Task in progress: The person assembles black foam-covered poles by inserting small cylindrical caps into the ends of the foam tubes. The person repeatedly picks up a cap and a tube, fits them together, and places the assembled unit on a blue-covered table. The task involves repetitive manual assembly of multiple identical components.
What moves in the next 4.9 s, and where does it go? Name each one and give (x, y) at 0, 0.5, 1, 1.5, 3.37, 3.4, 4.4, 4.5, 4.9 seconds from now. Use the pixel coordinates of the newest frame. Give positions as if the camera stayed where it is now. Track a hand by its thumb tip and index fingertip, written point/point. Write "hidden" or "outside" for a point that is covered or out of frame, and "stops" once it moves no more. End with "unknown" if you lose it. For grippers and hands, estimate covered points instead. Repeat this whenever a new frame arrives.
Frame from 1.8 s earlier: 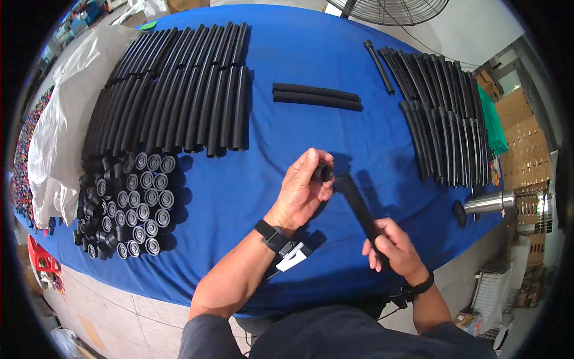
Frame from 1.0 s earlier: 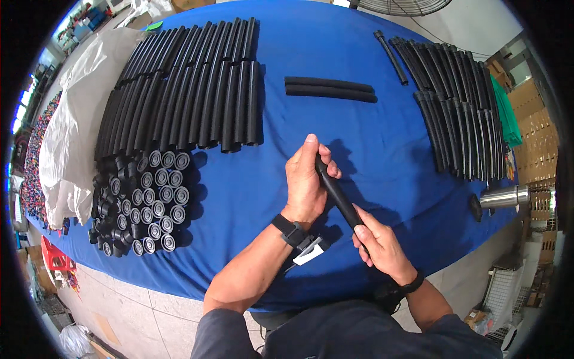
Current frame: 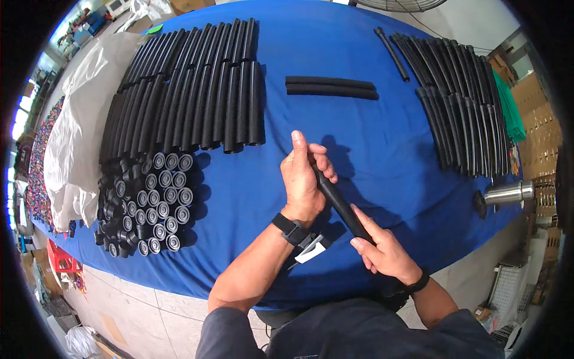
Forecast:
black foam tube: (344, 210) (338, 206) (349, 221) (342, 216) (373, 213) (372, 211) (371, 210) (370, 206) (365, 211)
small black end cap: (313, 169) (305, 166) (308, 171) (306, 167) (340, 160) (341, 159) (334, 161) stops
left hand: (293, 132)/(320, 151) (289, 134)/(311, 153) (293, 134)/(313, 151) (293, 134)/(309, 152) (364, 163)/(359, 160) (364, 161)/(359, 159) (355, 163)/(352, 161) (353, 161)/(349, 159) (350, 165)/(346, 161)
right hand: (354, 243)/(353, 206) (348, 241)/(357, 200) (362, 242)/(344, 232) (349, 247)/(341, 231) (385, 240)/(377, 229) (384, 238)/(378, 224) (386, 237)/(372, 240) (380, 235)/(379, 222) (383, 233)/(374, 229)

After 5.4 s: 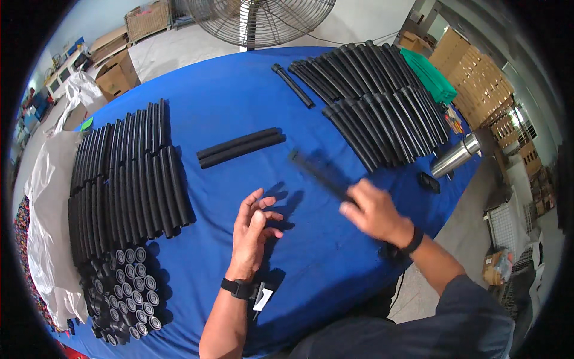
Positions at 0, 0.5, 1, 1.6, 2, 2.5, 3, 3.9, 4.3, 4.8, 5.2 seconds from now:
black foam tube: (334, 186) (362, 132) (362, 132) (358, 131) (358, 131) (358, 131) (358, 131) hidden hidden hidden hidden
small black end cap: (297, 157) (344, 105) (344, 105) hidden hidden hidden hidden hidden hidden hidden hidden
black foam tube: (242, 151) (242, 151) (242, 151) (242, 151) (242, 151) (242, 151) (242, 151) (283, 245) (283, 244) (279, 247) (330, 224)
small black end cap: (154, 323) (154, 323) (154, 323) (154, 323) (154, 323) (154, 323) (154, 323) hidden hidden (174, 291) (250, 206)
left hand: (262, 209)/(262, 191) (280, 214)/(285, 207) (281, 216)/(285, 208) (282, 215)/(286, 209) (281, 214)/(286, 208) (282, 213)/(288, 208) (283, 208)/(292, 209) (175, 284)/(170, 282) (167, 317)/(156, 318) (177, 285)/(172, 276) (242, 196)/(245, 191)
right hand: (344, 207)/(352, 199) (368, 143)/(377, 138) (369, 141)/(379, 136) (351, 157)/(354, 134) (351, 157)/(355, 136) (344, 155)/(349, 130) (271, 164)/(260, 143) (313, 240)/(302, 207) (312, 240)/(304, 207) (300, 246)/(293, 229) (344, 234)/(347, 217)

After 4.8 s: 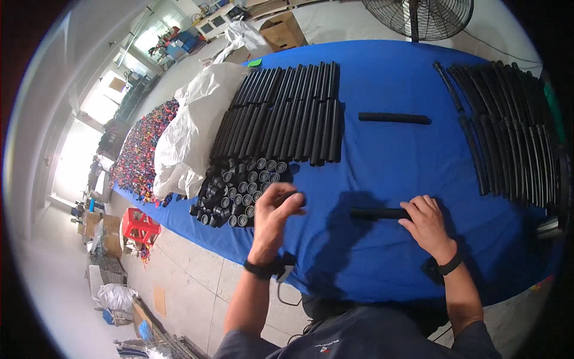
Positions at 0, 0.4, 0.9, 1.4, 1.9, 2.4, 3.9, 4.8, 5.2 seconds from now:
black foam tube: (387, 214) (436, 218) (431, 222) (427, 231) (426, 217) (461, 201) (432, 218) (464, 200) (433, 226)
small black end cap: (292, 198) (381, 166) (390, 220) (380, 219) (379, 206) (414, 228) (393, 211) (398, 211) (390, 218)
left hand: (297, 195)/(296, 189) (378, 157)/(382, 155) (409, 213)/(433, 195) (396, 223)/(422, 212) (394, 194)/(413, 187) (422, 243)/(439, 234) (413, 202)/(425, 193) (418, 198)/(431, 192) (410, 221)/(430, 205)
right hand: (403, 222)/(405, 204) (441, 233)/(450, 219) (434, 241)/(436, 231) (431, 246)/(439, 221) (435, 247)/(433, 230) (459, 191)/(458, 179) (431, 234)/(440, 220) (451, 212)/(450, 201) (432, 245)/(445, 233)

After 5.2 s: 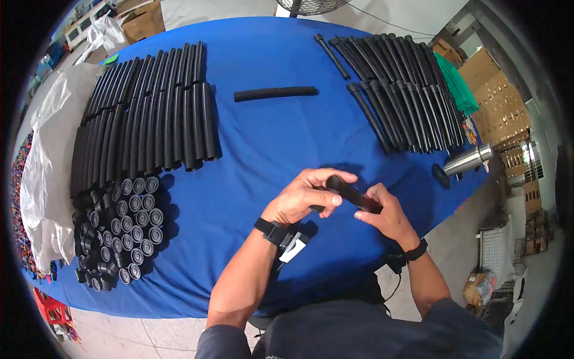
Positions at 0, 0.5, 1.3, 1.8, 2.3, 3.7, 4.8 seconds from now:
black foam tube: (355, 197) (359, 195) (359, 179) (338, 197) (323, 193) (322, 195) (339, 192)
small black end cap: (317, 206) (320, 208) (313, 157) (298, 149) (295, 151) (291, 157) (303, 148)
left hand: (340, 201)/(354, 178) (342, 200)/(354, 179) (296, 136)/(321, 145) (275, 130)/(304, 134) (271, 128)/(300, 142) (267, 133)/(295, 145) (321, 140)/(318, 148)
right hand: (359, 214)/(368, 199) (362, 209)/(360, 191) (362, 199)/(360, 191) (353, 216)/(340, 212) (339, 211)/(325, 198) (332, 225)/(329, 196) (363, 210)/(340, 210)

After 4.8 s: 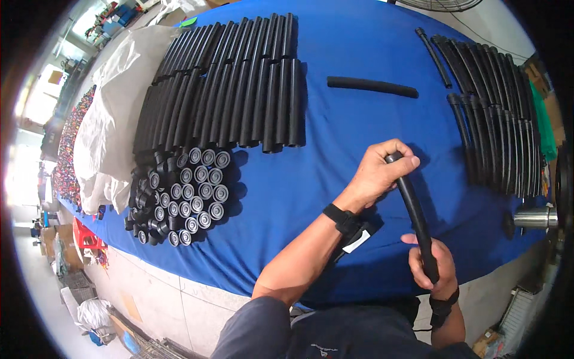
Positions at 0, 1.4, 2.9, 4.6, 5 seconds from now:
black foam tube: (416, 218) (413, 214) (407, 217) (402, 216) (403, 211)
small black end cap: (394, 159) (388, 158) (378, 160) stops
left hand: (415, 157)/(409, 163) (409, 152)/(406, 159) (398, 151)/(395, 157) stops
right hand: (431, 245)/(409, 236) (423, 246)/(408, 236) (418, 249)/(402, 244) (407, 245)/(404, 237) (413, 240)/(408, 230)

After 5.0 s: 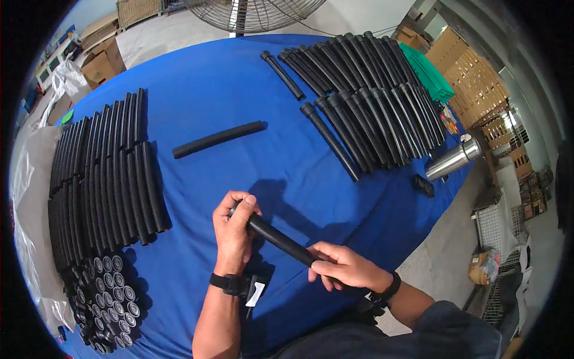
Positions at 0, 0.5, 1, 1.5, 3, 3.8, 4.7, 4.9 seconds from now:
black foam tube: (287, 246) (301, 182) (320, 67) (319, 66) hidden hidden hidden hidden
small black end cap: (238, 210) (255, 148) (300, 48) (300, 49) hidden hidden hidden hidden
black foam tube: (219, 138) (219, 138) (219, 138) (219, 138) (284, 197) (290, 213) (291, 209) (295, 229)
small black end cap: (117, 263) (117, 263) (117, 263) (117, 263) (117, 263) hidden (238, 217) (247, 230)
left hand: (251, 194)/(254, 199) (226, 191)/(241, 175) (260, 199)/(270, 194) (262, 203)/(271, 197) (256, 184)/(265, 206) (127, 264)/(113, 254) (229, 202)/(241, 194) (268, 230)/(269, 198)
right hand: (312, 265)/(306, 256) (324, 210)/(334, 197) (323, 75)/(330, 70) (324, 74)/(328, 67) (304, 204)/(290, 195) (305, 222)/(291, 223) (311, 225)/(292, 218) (321, 252)/(312, 241)

